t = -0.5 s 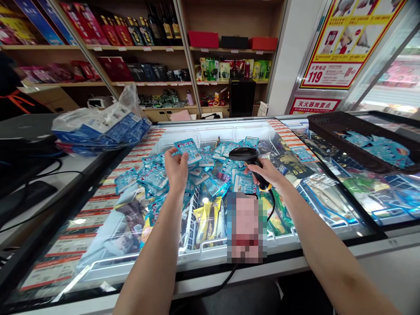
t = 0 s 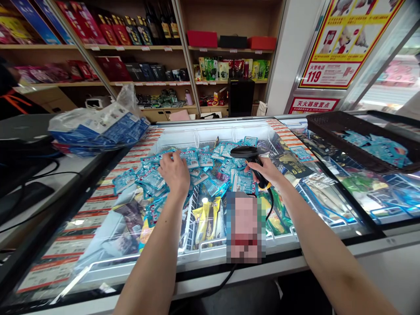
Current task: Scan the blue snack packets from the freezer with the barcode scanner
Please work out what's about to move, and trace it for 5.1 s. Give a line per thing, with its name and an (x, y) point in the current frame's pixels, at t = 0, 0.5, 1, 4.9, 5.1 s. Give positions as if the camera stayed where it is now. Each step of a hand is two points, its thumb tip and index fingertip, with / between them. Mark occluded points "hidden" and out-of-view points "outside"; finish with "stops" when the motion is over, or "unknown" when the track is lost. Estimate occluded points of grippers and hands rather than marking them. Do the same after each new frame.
blue snack packet: (222, 173) (224, 174) (227, 177) (202, 153) (187, 152)
left hand: (185, 160)/(181, 152) (234, 175)/(236, 169) (239, 181)/(240, 173) (201, 155)/(200, 158) (187, 156)/(183, 150)

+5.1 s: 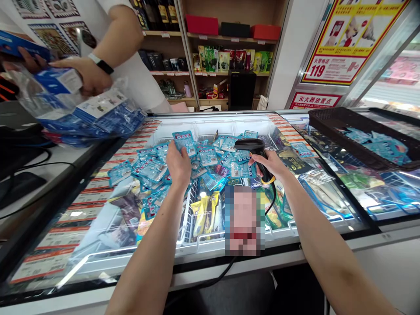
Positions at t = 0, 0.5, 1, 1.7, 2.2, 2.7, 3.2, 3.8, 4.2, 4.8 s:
blue snack packet: (241, 169) (241, 169) (241, 169) (239, 166) (241, 163) (216, 150) (213, 151) (215, 149) (205, 149) (185, 150)
left hand: (185, 148)/(180, 143) (204, 156)/(208, 146) (219, 161)/(221, 155) (239, 173)/(235, 159) (236, 167)/(233, 158) (216, 154)/(211, 150) (215, 153)/(207, 153) (215, 154)/(207, 154) unknown

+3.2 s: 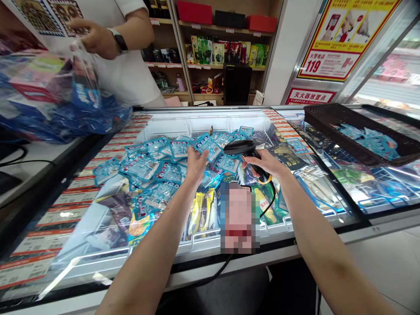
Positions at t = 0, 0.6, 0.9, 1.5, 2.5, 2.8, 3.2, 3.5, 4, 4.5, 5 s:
blue snack packet: (207, 147) (209, 146) (199, 146) (177, 146) (176, 148) (176, 148) hidden hidden hidden hidden hidden
blue snack packet: (228, 163) (228, 163) (228, 163) (228, 163) (217, 156) (213, 154) (210, 152) (207, 150) (202, 148) (206, 150) (185, 150)

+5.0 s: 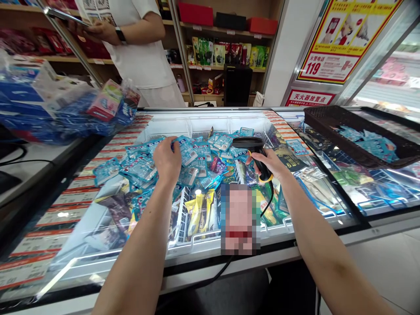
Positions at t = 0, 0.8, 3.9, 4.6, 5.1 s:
black barcode scanner: (253, 149) (257, 147) (259, 147) (261, 146) (263, 145)
left hand: (178, 143)/(179, 138) (204, 158)/(207, 154) unknown
right hand: (252, 155)/(250, 157) (254, 152)/(252, 154) (257, 153)/(255, 156) (259, 152)/(255, 153) (260, 150)/(258, 153)

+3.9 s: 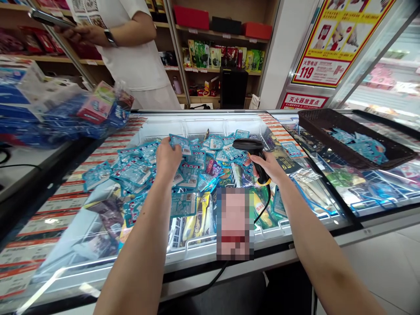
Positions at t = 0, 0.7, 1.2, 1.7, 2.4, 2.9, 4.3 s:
black barcode scanner: (253, 151) (255, 149) (257, 148) (254, 151) (247, 157) (252, 152) (253, 151)
blue snack packet: hidden hidden (232, 159) (211, 147) (207, 147) hidden hidden
right hand: (251, 157)/(250, 159) (253, 155)/(250, 156) (254, 154)/(252, 156) (252, 156)/(250, 159) (246, 164)/(245, 166) (250, 159)/(249, 161) (251, 157)/(251, 160)

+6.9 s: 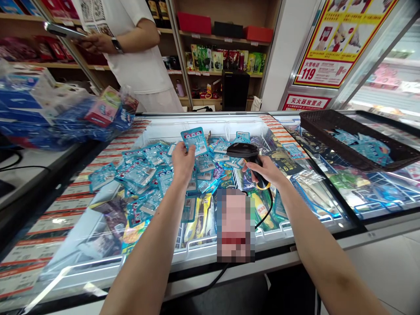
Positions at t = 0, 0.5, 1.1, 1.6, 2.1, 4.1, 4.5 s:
blue snack packet: (195, 141) (172, 153) (170, 157) (170, 157) (170, 157) hidden hidden
blue snack packet: (220, 145) (220, 145) (221, 144) (220, 145) hidden (189, 141) (159, 152)
left hand: (192, 146)/(191, 148) (187, 152)/(185, 139) (219, 146)/(214, 146) (224, 149)/(214, 146) unknown

